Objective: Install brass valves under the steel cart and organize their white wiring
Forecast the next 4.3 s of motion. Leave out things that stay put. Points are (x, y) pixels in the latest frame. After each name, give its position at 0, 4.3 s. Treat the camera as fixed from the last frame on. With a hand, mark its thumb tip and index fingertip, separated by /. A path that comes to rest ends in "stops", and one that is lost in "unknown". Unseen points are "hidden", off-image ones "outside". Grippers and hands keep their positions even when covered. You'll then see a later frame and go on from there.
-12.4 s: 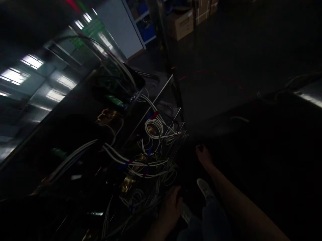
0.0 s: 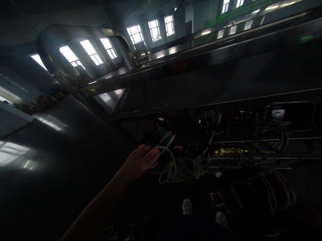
brass valve with black housing and wires: (163, 139) (158, 130)
left hand: (149, 156)/(160, 154) (232, 193)/(253, 191)

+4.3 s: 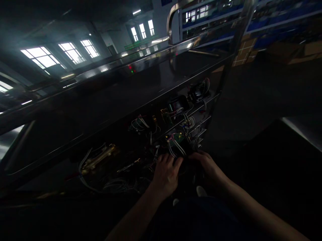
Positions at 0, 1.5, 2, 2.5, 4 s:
brass valve with black housing and wires: (178, 146) (144, 137) (113, 148) (125, 136) (130, 137)
left hand: (175, 170)/(183, 159) (141, 144)/(136, 147) (117, 163)/(120, 158) (127, 141)/(128, 138) (175, 175)/(177, 176)

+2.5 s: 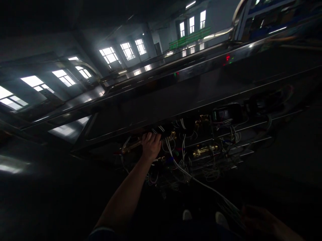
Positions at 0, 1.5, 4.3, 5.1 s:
coiled white cable: hidden (203, 186) (179, 175) (190, 207)
left hand: (159, 139)/(161, 137) (205, 197)/(206, 198) (186, 188)/(184, 177) (185, 179)/(185, 189)

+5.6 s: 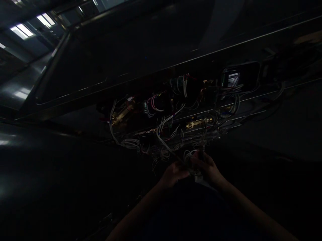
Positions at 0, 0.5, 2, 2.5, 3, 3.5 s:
coiled white cable: (190, 161) (193, 158) (193, 155) (198, 160) (188, 168) (190, 164)
left hand: (189, 169)/(187, 159) (187, 164)/(189, 163) (184, 166)/(190, 163) (186, 167)/(192, 164) (182, 165)/(182, 165) (175, 161)/(177, 168)
right hand: (192, 158)/(197, 159) (217, 154)/(217, 152) (202, 183)/(194, 173) (191, 182)/(189, 185) (193, 165)/(187, 155) (219, 166)/(219, 171)

